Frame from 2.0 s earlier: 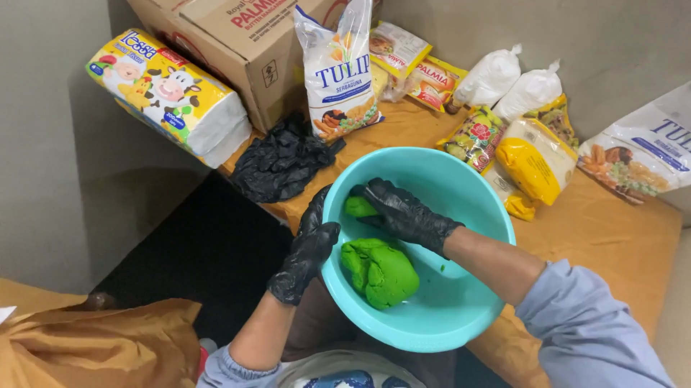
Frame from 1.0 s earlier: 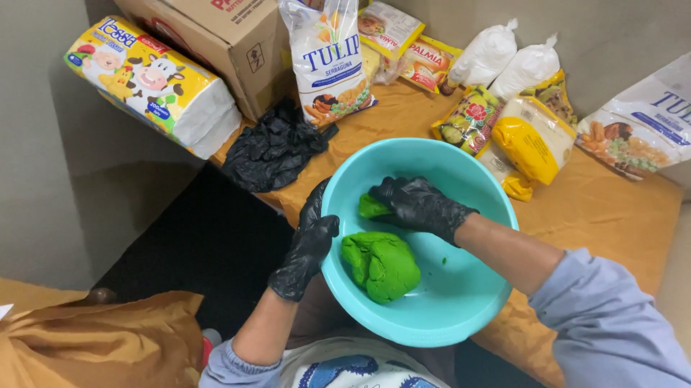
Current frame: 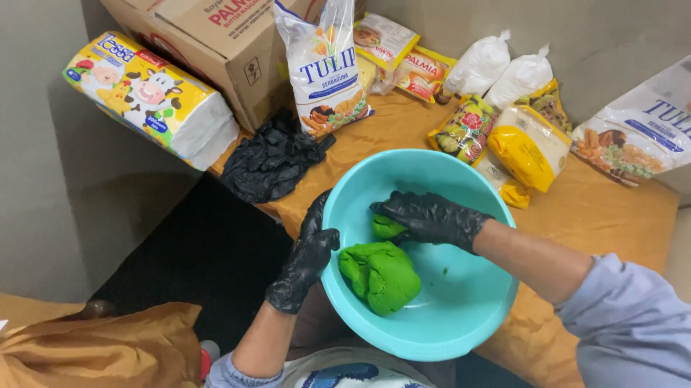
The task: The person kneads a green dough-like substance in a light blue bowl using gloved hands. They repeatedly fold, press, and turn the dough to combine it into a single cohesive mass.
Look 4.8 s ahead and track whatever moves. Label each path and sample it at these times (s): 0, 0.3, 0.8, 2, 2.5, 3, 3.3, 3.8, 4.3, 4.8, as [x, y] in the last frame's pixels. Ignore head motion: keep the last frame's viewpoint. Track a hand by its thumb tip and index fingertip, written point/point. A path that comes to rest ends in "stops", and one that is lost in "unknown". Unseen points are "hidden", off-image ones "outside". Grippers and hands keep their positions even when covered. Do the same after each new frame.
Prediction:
larger green dough lump: [380, 276] [380, 276] [375, 273] [405, 273] [374, 207] [376, 282] [418, 277] [422, 274] [361, 273] [430, 281]
smaller green dough lump: [389, 225] [390, 211] [425, 217] stops
left hand: [336, 230]/[335, 187] [335, 228]/[336, 184] [348, 219]/[345, 175] [348, 222]/[344, 178] [345, 222]/[341, 181] [343, 227]/[339, 178] [337, 228]/[335, 183] [342, 237]/[338, 185] [321, 211]/[333, 197] [339, 228]/[334, 184]
right hand: [391, 242]/[377, 203] [381, 217]/[368, 180] [392, 320]/[371, 231] [411, 307]/[389, 252] [365, 201]/[375, 170] [364, 294]/[349, 251] [421, 277]/[408, 240] [422, 313]/[415, 243] [355, 288]/[337, 248] [452, 309]/[439, 239]

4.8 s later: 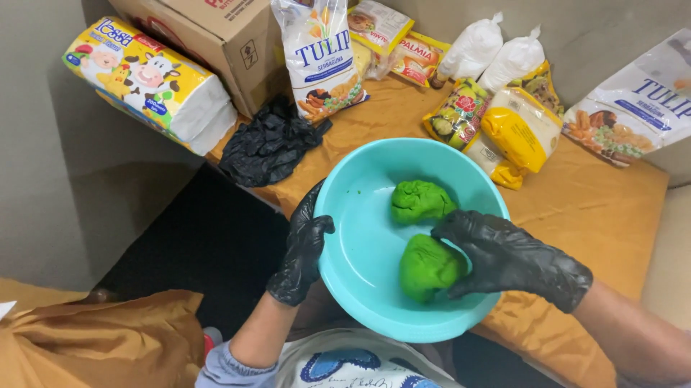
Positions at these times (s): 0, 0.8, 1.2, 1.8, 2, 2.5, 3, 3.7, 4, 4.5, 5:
light blue plastic bowl: [411, 239] [413, 238] [416, 242] [418, 243] [416, 239] [414, 243] [416, 247] [418, 248] [416, 237] [415, 242] [425, 253]
larger green dough lump: [431, 268] [359, 227] [432, 250] [371, 248] [370, 241] [406, 274] [406, 274] [406, 274] [406, 274] [406, 274] [401, 296]
smaller green dough lump: [422, 202] [422, 202] [422, 202] [422, 202] [422, 202] [420, 201] [354, 204] [429, 231] [402, 210] [349, 225] [395, 245]
left hand: [340, 218]/[334, 175] [339, 197]/[332, 173] [348, 218]/[341, 176] [344, 212]/[340, 174] [350, 198]/[341, 171] [341, 219]/[337, 176] [341, 232]/[336, 177] [343, 229]/[340, 181] [339, 228]/[339, 179] [344, 202]/[338, 176] [354, 215]/[344, 185]
right hand: [453, 298]/[439, 229] [346, 231]/[350, 196] [440, 297]/[423, 224] [358, 265]/[358, 239] [351, 240]/[349, 215] [441, 215]/[439, 173] [346, 226]/[348, 194] [440, 269]/[421, 207] [408, 230]/[384, 187] [359, 239]/[348, 210] [389, 307]/[380, 217]

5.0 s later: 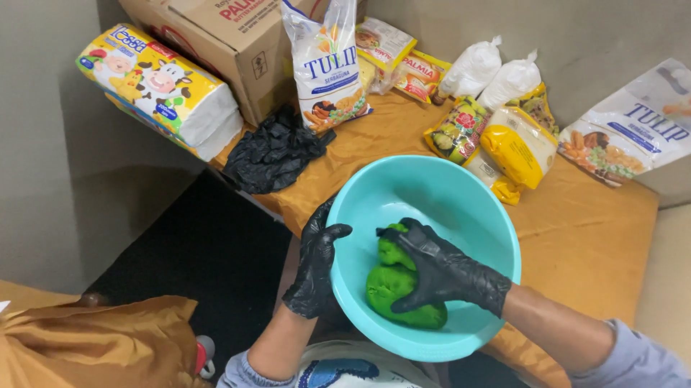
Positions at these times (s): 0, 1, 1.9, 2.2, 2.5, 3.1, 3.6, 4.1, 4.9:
light blue plastic bowl: [423, 258] [415, 254] [409, 253] stops
larger green dough lump: [402, 296] [408, 238] [403, 233] [401, 231] [400, 225] [432, 221] [389, 237] [400, 235] [396, 240]
smaller green dough lump: [396, 248] [399, 195] [408, 200] [406, 195] [432, 215] [427, 239] [415, 224] hidden hidden
left hand: [355, 219]/[345, 190] [343, 232]/[342, 192] [392, 245]/[392, 179] [381, 255]/[377, 183] [396, 247]/[382, 187] [418, 236]/[417, 193] [366, 268]/[376, 198] [380, 253]/[394, 212] [421, 228]/[397, 182]
right hand: [387, 311]/[379, 223] [400, 259]/[388, 183] [415, 233]/[419, 185] [407, 218]/[419, 175] [413, 232]/[438, 198] [420, 234]/[426, 192] [417, 243]/[418, 196] [433, 247]/[399, 206] [401, 236]/[406, 205]

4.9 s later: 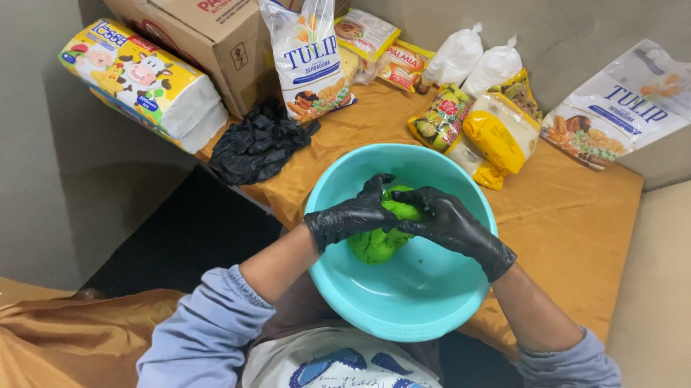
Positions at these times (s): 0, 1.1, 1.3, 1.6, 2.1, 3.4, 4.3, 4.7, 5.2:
larger green dough lump: [384, 228] [408, 190] [399, 196] [395, 208] [390, 213] [398, 206] [400, 197] [398, 203] [395, 206]
left hand: [413, 219]/[390, 175] [399, 228]/[390, 162] [392, 234]/[377, 167] [402, 236]/[406, 180] [385, 217]/[388, 191] [373, 223]/[380, 206] [388, 215]/[379, 183] [396, 223]/[375, 174] [393, 199]/[392, 167]
right hand: [394, 228]/[399, 198] [404, 225]/[433, 166] [397, 227]/[405, 175] [401, 233]/[401, 196] [411, 232]/[394, 201] [406, 223]/[413, 187] [411, 235]/[428, 182] [408, 237]/[419, 183] [402, 236]/[410, 197]

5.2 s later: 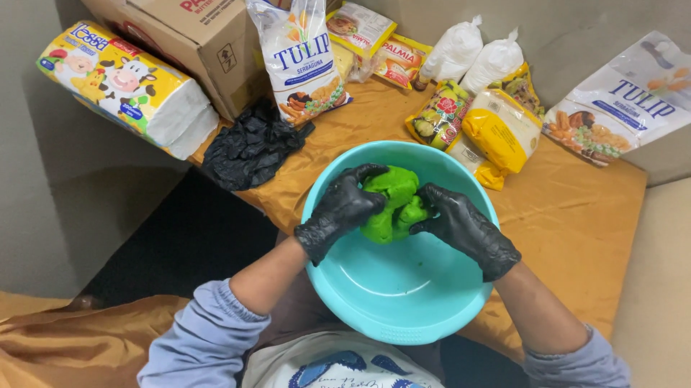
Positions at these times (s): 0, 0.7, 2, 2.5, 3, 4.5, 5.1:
larger green dough lump: [392, 204] [414, 205] [401, 188] [394, 213] [393, 217] [379, 274] [386, 206]
left hand: [390, 197]/[389, 164] [408, 227]/[426, 191] [419, 221]/[386, 156] [396, 231]/[387, 185] [395, 228]/[389, 193] [344, 203]/[336, 190] [335, 200]/[329, 181]
right hand: [399, 234]/[408, 194] [448, 210]/[438, 191] [396, 233]/[424, 159] [406, 250]/[409, 184] [402, 255]/[394, 179] [370, 292]/[392, 254] [368, 203]/[390, 182]

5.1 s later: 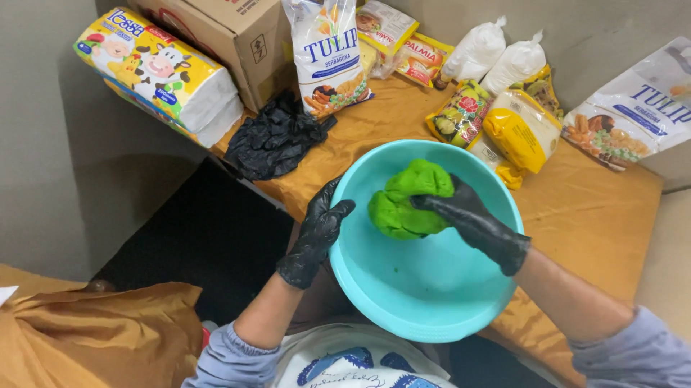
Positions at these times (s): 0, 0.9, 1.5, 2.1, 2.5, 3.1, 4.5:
larger green dough lump: [410, 200] [375, 239] [445, 249] [402, 190] [376, 229] [423, 195] [394, 258]
left hand: [359, 193]/[353, 175] [363, 188]/[356, 172] [359, 201]/[350, 176] [362, 206]/[365, 164] [356, 205]/[357, 165] [356, 214]/[360, 171] [361, 208]/[357, 171]
right hand: [394, 197]/[414, 177] [350, 248]/[344, 209] [448, 249]/[471, 211] [389, 203]/[405, 160] [390, 271]/[373, 225] [437, 226]/[427, 190] [370, 258]/[398, 222]

